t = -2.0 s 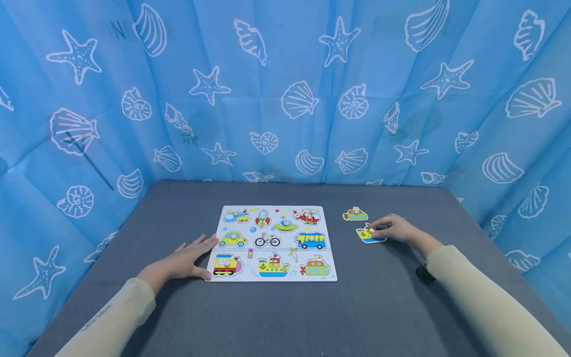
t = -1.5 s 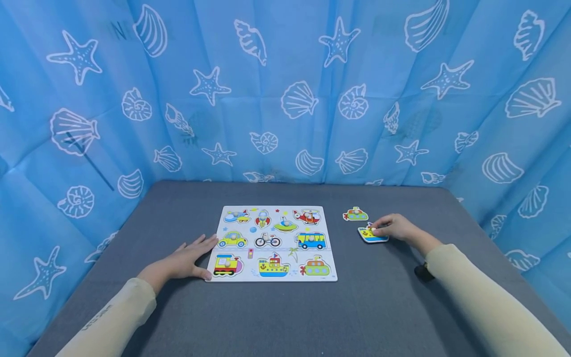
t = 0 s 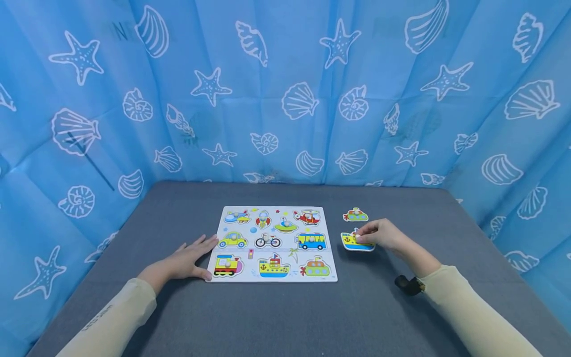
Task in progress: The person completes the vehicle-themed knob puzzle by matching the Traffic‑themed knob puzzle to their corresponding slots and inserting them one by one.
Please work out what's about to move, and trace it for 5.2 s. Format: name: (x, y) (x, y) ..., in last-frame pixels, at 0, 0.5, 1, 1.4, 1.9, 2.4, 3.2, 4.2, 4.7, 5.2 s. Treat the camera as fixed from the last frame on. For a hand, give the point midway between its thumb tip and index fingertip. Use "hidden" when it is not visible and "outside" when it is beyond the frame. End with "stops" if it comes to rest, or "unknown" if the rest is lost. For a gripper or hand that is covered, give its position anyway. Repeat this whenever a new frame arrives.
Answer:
yellow and blue ship puzzle piece: (358, 241) (344, 244) (331, 246) (318, 253) (303, 259) (293, 263) (276, 268) stops
right hand: (361, 239) (347, 241) (333, 244) (322, 248) (306, 254) (296, 259) (280, 266) (313, 240) (353, 217) (361, 212)

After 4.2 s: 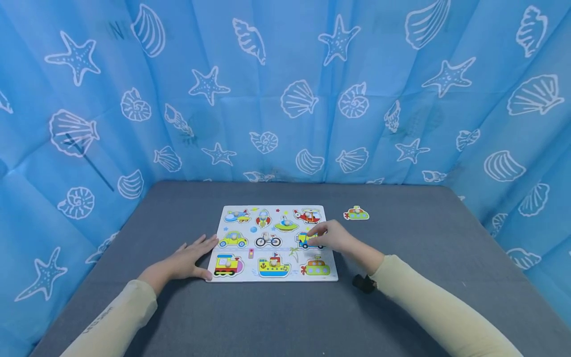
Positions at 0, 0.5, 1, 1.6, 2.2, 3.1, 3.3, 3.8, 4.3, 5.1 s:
green submarine puzzle piece: (357, 214) (357, 214) (357, 214) (357, 215) (359, 218) (359, 228) (357, 230) (349, 242) (346, 246) (331, 262)
right hand: (313, 239) (354, 216) (362, 211) (362, 212) (364, 217) (364, 226) (363, 229) (354, 240) (350, 245) (335, 260)

